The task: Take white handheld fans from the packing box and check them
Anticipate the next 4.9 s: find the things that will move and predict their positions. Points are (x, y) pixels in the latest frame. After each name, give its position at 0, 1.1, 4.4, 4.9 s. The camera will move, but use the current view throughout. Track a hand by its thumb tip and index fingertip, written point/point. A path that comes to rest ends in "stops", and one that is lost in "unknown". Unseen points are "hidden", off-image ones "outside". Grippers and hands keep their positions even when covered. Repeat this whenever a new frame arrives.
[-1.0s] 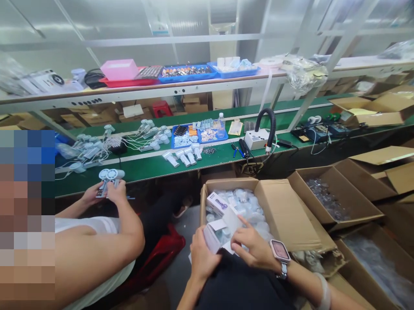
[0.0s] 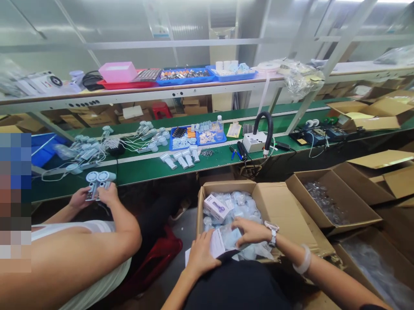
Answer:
long white fan retail box: (208, 248) (217, 226) hidden hidden
pale blue handheld fan: hidden (234, 216) (204, 256) (193, 262)
left hand: (218, 261)/(214, 231) (231, 242)/(217, 220) (189, 263)/(187, 259) (194, 274)/(187, 260)
right hand: (239, 249)/(231, 233) (245, 238)/(235, 226) (188, 220)/(196, 226) (176, 228)/(185, 226)

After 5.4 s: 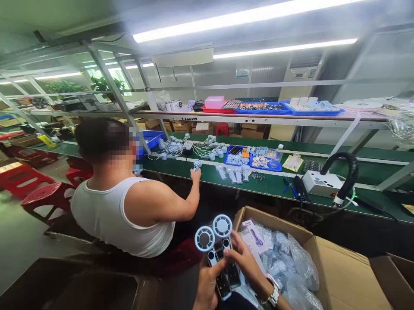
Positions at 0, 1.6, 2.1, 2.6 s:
pale blue handheld fan: (227, 248) hidden hidden (271, 252)
pale blue handheld fan: (212, 258) hidden hidden (223, 241)

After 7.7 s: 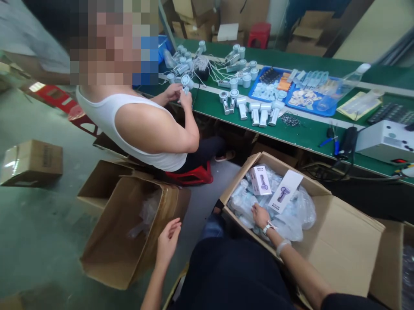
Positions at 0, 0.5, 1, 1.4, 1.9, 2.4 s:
fan in bubble-wrap bag: (247, 209) (246, 207) (246, 203) (270, 191) (259, 189) (267, 199)
left hand: (181, 226)/(179, 220) (220, 202)/(220, 196) (213, 203)/(211, 197) (257, 187)/(252, 175) (248, 176)/(241, 164) (247, 180)/(247, 180)
right hand: (253, 209)/(253, 210) (256, 214)/(257, 207) (257, 205)/(252, 202) (303, 206)/(297, 202) (289, 212)/(279, 206) unknown

